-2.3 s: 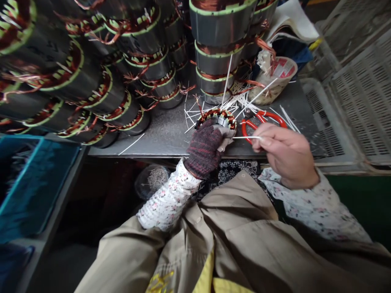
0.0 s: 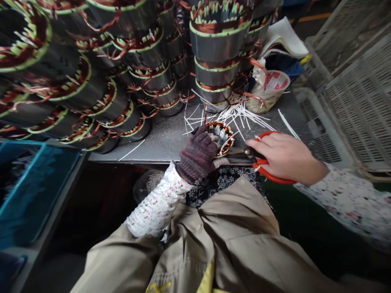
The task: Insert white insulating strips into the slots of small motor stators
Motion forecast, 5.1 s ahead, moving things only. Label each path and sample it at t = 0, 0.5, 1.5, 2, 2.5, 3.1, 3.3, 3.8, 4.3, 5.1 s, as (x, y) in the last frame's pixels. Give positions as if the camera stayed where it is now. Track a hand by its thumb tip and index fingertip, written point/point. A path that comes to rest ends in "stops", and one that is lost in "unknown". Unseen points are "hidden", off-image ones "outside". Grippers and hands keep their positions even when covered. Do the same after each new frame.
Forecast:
red-handled scissors: (258, 156) (262, 136) (273, 130) stops
copper-wound motor stator: (217, 140) (182, 134) (161, 126) stops
copper-wound motor stator: (220, 31) (220, 31) (218, 106) (218, 138) (220, 136) (220, 135) (221, 134) (220, 135) (220, 136) (225, 139)
white insulating strip: hidden hidden hidden hidden (285, 127) (239, 154) (237, 148) (235, 147) (239, 150) hidden
left hand: (229, 161)/(222, 147) (195, 150)/(187, 140) unknown
right hand: (253, 157)/(244, 146) (258, 140)/(258, 128) (262, 137)/(261, 132) (252, 79)/(257, 85) (259, 140)/(258, 145) (252, 161)/(246, 168) (239, 146)/(236, 151) (233, 146)/(238, 153) (261, 151)/(260, 167) (228, 155)/(229, 156)

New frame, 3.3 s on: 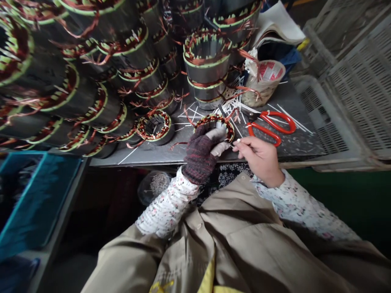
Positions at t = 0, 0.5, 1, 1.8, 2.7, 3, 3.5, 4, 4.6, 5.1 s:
white insulating strip: hidden hidden hidden hidden (264, 82) (246, 145) (235, 145) (232, 144) (234, 142) (234, 145)
left hand: (226, 141)/(227, 127) (228, 144)/(232, 140) (227, 147)/(221, 119) unknown
right hand: (235, 142)/(232, 148) (229, 143)/(234, 150) (254, 148)/(255, 163) (225, 152)/(225, 153) (275, 91)/(275, 94) (262, 171)/(257, 174) (244, 151)/(243, 156) (232, 142)/(236, 150) (235, 141)/(241, 150) (237, 145)/(236, 149)

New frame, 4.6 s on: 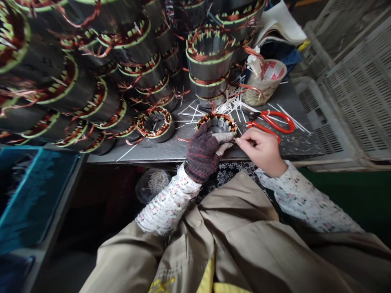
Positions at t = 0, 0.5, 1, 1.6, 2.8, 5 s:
white insulating strip: (235, 140) (235, 143) (232, 147) hidden hidden (222, 103)
left hand: (231, 141)/(233, 137) (226, 141)/(226, 117) (227, 143)/(236, 134) (227, 146)/(237, 137) (215, 144)/(218, 144) (231, 150)/(233, 122)
right hand: (236, 139)/(241, 148) (238, 143)/(237, 147) (234, 148)/(237, 155) (230, 149)/(236, 159) (238, 142)/(236, 146) (258, 158)/(253, 171)

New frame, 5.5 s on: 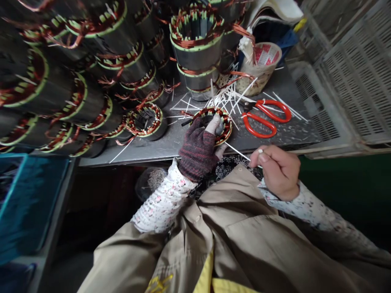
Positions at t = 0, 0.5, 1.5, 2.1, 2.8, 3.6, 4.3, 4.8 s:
red-handled scissors: (263, 116) (263, 116) (263, 116) (263, 116) (255, 118) (248, 129) (246, 146) (255, 119)
copper-wound motor stator: (212, 127) (211, 127) (210, 126) (211, 126) (213, 128) (209, 132) (211, 130) (163, 115)
white insulating strip: (213, 94) (212, 94) (212, 94) (212, 93) (216, 97) (202, 77) hidden hidden
white insulating strip: (239, 153) (240, 152) (244, 94) (244, 94) hidden hidden hidden hidden
left hand: (226, 144)/(225, 115) (227, 144)/(225, 115) (224, 140)/(227, 136) (226, 143)/(220, 141) (227, 148)/(219, 134) (220, 154)/(209, 144) (220, 155)/(207, 143) (169, 126)/(171, 121)
right hand: (259, 155)/(253, 169) (261, 154)/(255, 167) (226, 139)/(231, 148) (248, 154)/(246, 167) (255, 125)/(254, 120) (242, 124)/(238, 113) (248, 142)/(239, 134) (251, 124)/(252, 113)

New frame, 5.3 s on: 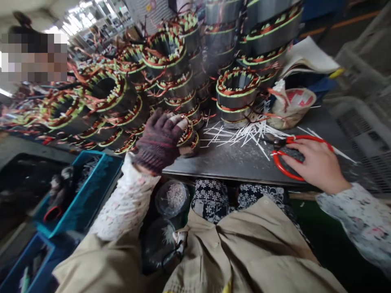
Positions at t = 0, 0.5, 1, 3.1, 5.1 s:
copper-wound motor stator: (238, 87) (237, 81) (241, 152) (246, 154) (251, 154)
left hand: (194, 143)/(190, 121) (249, 94)/(241, 89) (250, 167)/(249, 159) (258, 168)/(252, 142) unknown
right hand: (285, 154)/(284, 149) (285, 153)/(282, 148) (294, 140)/(290, 139) (272, 174)/(268, 179) (251, 172)/(251, 172)

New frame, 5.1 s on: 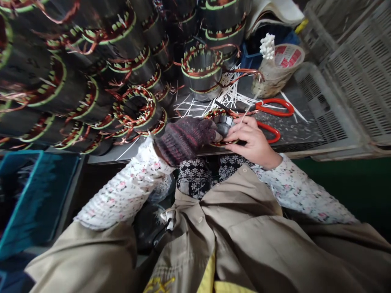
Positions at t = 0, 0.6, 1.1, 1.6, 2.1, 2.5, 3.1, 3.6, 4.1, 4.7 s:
copper-wound motor stator: (222, 126) (221, 128) (216, 126) (215, 126) (215, 126) (215, 126) (217, 123) (219, 122) (218, 126) (213, 127)
white insulating strip: hidden (272, 54) (238, 136) (238, 144) (233, 139) (233, 139) (242, 137) hidden hidden (217, 86)
right hand: (223, 145)/(223, 145) (269, 57)/(262, 63) (256, 162)/(243, 161) (262, 164)/(254, 168) (238, 145)/(232, 145) (237, 141)/(237, 148) (240, 137)/(246, 152) (254, 101)/(248, 124) (233, 136)/(230, 139) (282, 82)/(271, 80)

